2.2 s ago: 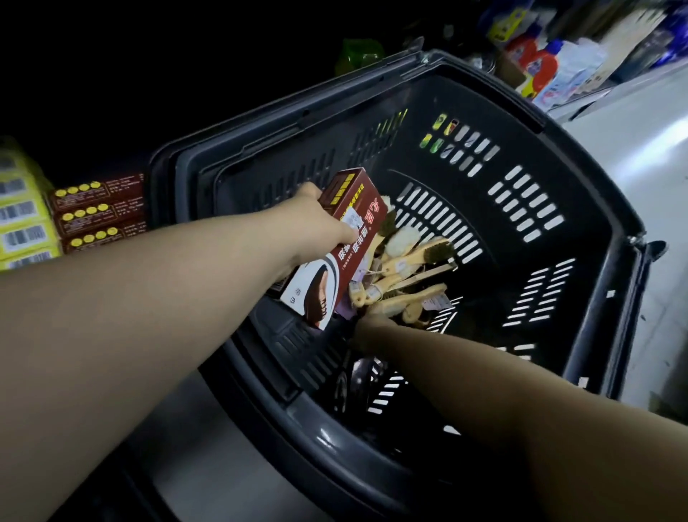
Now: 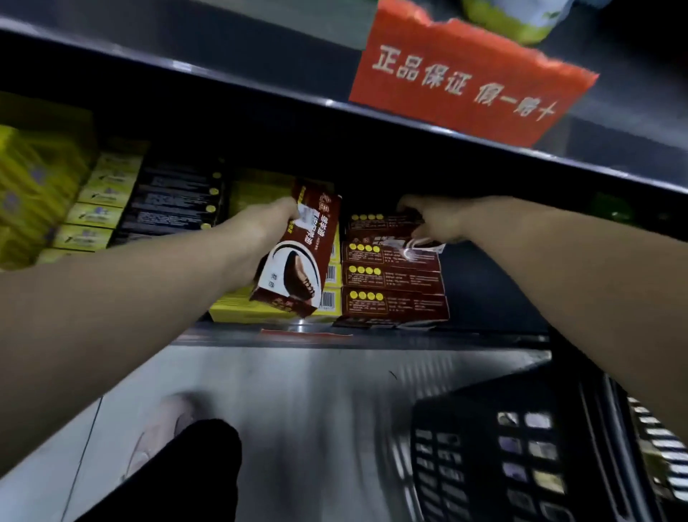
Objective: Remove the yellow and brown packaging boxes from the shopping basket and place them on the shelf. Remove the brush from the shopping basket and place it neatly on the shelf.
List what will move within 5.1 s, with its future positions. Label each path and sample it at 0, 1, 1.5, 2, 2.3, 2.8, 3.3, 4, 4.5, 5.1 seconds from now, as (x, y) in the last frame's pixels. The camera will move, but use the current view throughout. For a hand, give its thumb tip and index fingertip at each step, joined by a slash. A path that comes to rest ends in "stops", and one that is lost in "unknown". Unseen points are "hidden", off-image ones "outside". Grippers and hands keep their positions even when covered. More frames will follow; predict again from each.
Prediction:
brown shoe polish box: (299, 250) (392, 196) (372, 213) (363, 207) stops
black plastic shopping basket: (559, 441) (559, 441) (559, 441) (559, 441) (665, 462) outside outside outside outside outside
left hand: (301, 212)/(308, 235) (358, 252)/(358, 224) (361, 296)/(359, 242) (467, 276)/(479, 243) outside outside outside outside outside outside
right hand: (410, 234)/(395, 210) (399, 188)/(409, 159) (381, 219)/(368, 198) (533, 265)/(512, 244) outside outside outside outside outside (587, 468)/(584, 467)

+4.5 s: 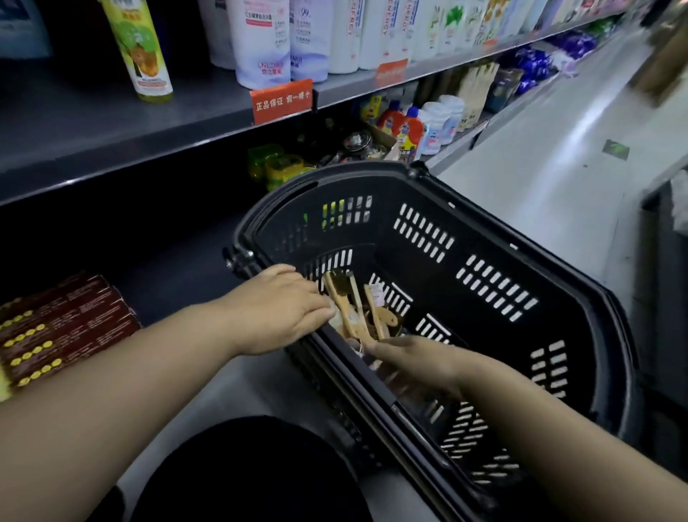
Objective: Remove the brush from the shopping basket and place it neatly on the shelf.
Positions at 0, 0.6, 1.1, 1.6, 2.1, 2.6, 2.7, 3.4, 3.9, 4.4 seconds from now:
black plastic shopping basket: (435, 323) (386, 301) stops
wooden brush with brown bristles: hidden (318, 321) (316, 259) (302, 246) (308, 248) (315, 240) (313, 239) (297, 244) (299, 236) (300, 236)
wooden brush with brown bristles: hidden hidden (294, 357) (299, 366) (350, 247) (333, 241) (333, 240) (319, 244) (318, 239) (319, 238)
wooden brush with white bristles: hidden hidden hidden hidden hidden hidden hidden (337, 333) (362, 256) (343, 241)
left hand: (333, 309)/(336, 315) (305, 262)/(319, 265) (323, 267)/(318, 287) (299, 258)/(311, 257) (323, 235)/(326, 260) (349, 260)/(348, 269) (345, 262)/(347, 266) (324, 263)/(322, 267) (326, 262)/(322, 255) (347, 261)/(328, 253)
right hand: (360, 344)/(361, 364) (321, 332)/(331, 330) (312, 286)/(307, 298) (317, 389)/(314, 383) (354, 260)/(335, 266) (329, 255)/(324, 272) (329, 254)/(323, 271) (350, 345)/(350, 344) (356, 269)/(343, 268) (337, 254)/(336, 265)

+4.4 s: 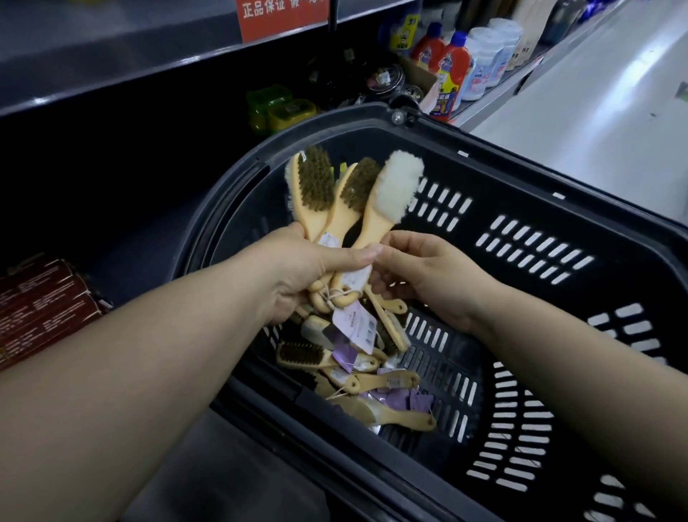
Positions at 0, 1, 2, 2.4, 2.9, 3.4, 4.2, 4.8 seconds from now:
wooden brush with brown bristles: (312, 217) (299, 199) outside outside outside (3, 335) (38, 321) (79, 300)
wooden brush with brown bristles: (342, 224) (332, 200) outside outside outside (1, 318) (39, 304) (180, 244)
wooden brush with white bristles: (375, 226) (371, 203) outside outside outside (133, 268) (113, 271) (95, 276)
wooden brush with brown bristles: hidden (449, 243) (35, 293) (102, 285) (42, 298) stops
left hand: (384, 261)/(351, 239) (368, 237)/(351, 229) outside outside (23, 313)/(12, 308) (18, 326)/(25, 326) (48, 315)/(49, 308) (50, 311)/(86, 288)
right hand: (367, 244)/(364, 260) (456, 263)/(448, 281) (94, 316)/(92, 319) (132, 302)/(141, 297) (72, 266)/(69, 300) (150, 278)/(144, 291) (125, 281)/(129, 288) (182, 254)/(182, 264)

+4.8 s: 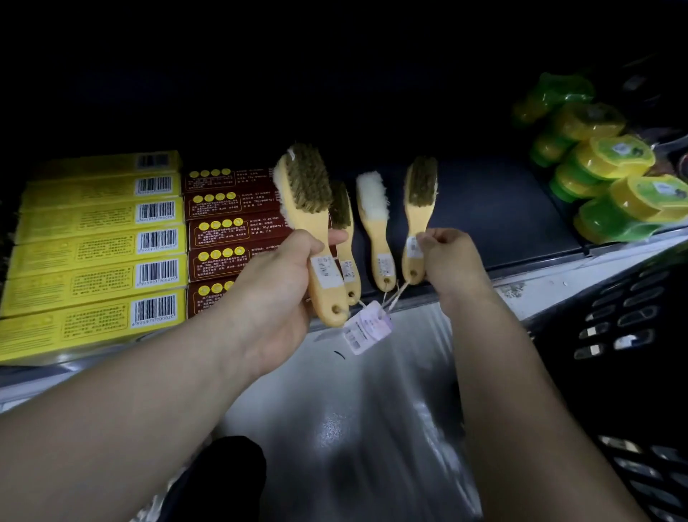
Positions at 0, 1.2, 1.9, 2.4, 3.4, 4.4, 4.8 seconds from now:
wooden brush with brown bristles: (313, 231) (435, 224) (426, 205) (433, 200) stops
wooden brush with white bristles: (376, 228) (369, 225) (368, 212) (375, 203) stops
pale wooden brush with black bristles: hidden hidden hidden hidden (540, 374) outside outside
wooden brush with brown bristles: hidden hidden hidden hidden (530, 413) (533, 428) outside
left hand: (319, 243)/(359, 235) (389, 282)/(397, 255) (401, 265)/(401, 256) outside (687, 383)/(661, 377) outside outside
right hand: (422, 233)/(412, 241) (437, 242)/(436, 248) (423, 235)/(436, 213) outside (557, 393)/(555, 400) (551, 453)/(540, 427) outside

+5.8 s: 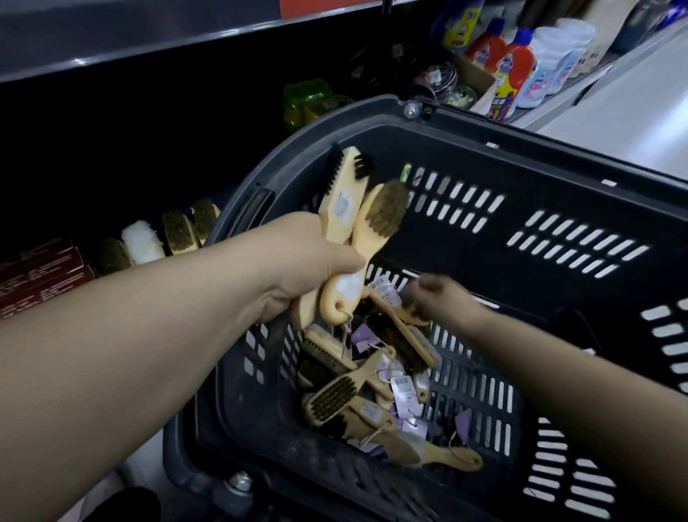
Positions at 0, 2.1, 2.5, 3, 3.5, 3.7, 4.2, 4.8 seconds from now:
pale wooden brush with black bristles: (335, 221) (362, 214) (341, 193) (319, 172) (303, 164) (210, 153) outside outside
wooden brush with brown bristles: (363, 248) (372, 241) (366, 209) (349, 193) (339, 187) (266, 180) (13, 282) (25, 281)
wooden brush with brown bristles: hidden (426, 297) (402, 250) (423, 198) (397, 163) hidden hidden outside
pale wooden brush with black bristles: hidden (386, 443) (450, 292) (444, 242) (468, 224) (444, 173) hidden (44, 308)
left hand: (362, 265)/(356, 256) (404, 321)/(385, 289) (384, 258)/(386, 245) (393, 242)/(386, 228) (381, 239)/(386, 214) (312, 221)/(330, 199) (59, 329)/(58, 316) (72, 301)/(51, 303)
right hand: (397, 288)/(396, 302) (398, 456)/(399, 447) (493, 312)/(493, 301) (402, 331)/(379, 276) (430, 245)/(379, 257) (405, 228)/(352, 228) (108, 264)/(44, 290) (215, 338)/(180, 342)

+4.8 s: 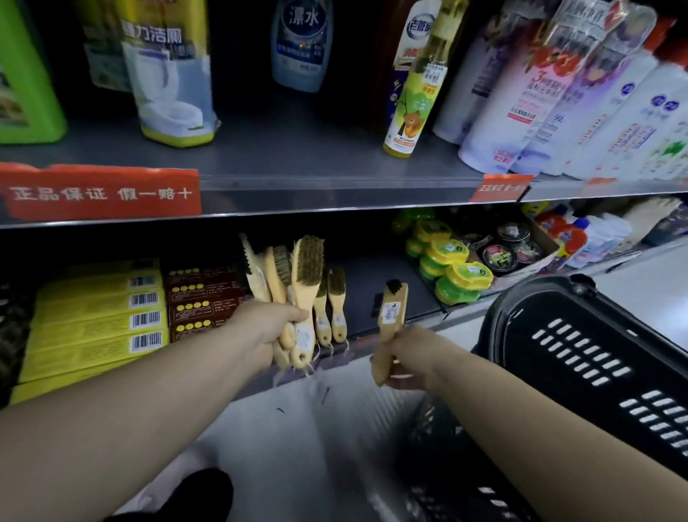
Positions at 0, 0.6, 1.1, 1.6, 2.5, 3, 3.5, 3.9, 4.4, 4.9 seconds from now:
pale wooden brush with black bristles: (258, 282) (287, 283) (286, 286) (299, 287) (304, 294) (306, 291) (318, 296) (324, 299) (334, 308) (334, 299)
wooden brush with brown bristles: (279, 296) (306, 285) (304, 286) (320, 290) (324, 295) (329, 294) (398, 293) (395, 291) (383, 292) (378, 278)
wooden brush with brown bristles: (305, 299) (332, 283) (327, 284) (382, 280) (366, 293) (365, 287) stops
pale wooden brush with black bristles: (390, 328) (355, 294) (351, 289) stops
left hand: (308, 318)/(301, 316) (330, 303)/(326, 299) (332, 302)/(324, 299) (329, 299)/(327, 305) (333, 309)/(329, 303) (333, 300)/(333, 297) (328, 298)/(343, 305) (335, 302)/(351, 308) (349, 318)/(351, 322) (348, 319)/(346, 308)
right hand: (386, 371)/(377, 365) (360, 318)/(354, 320) (330, 269)/(328, 288) (377, 294)/(376, 289) (371, 312)/(374, 303) (329, 318)/(329, 319) (397, 305)/(394, 315) (393, 307)/(389, 310) (390, 311)/(389, 305) (335, 304)/(331, 306)

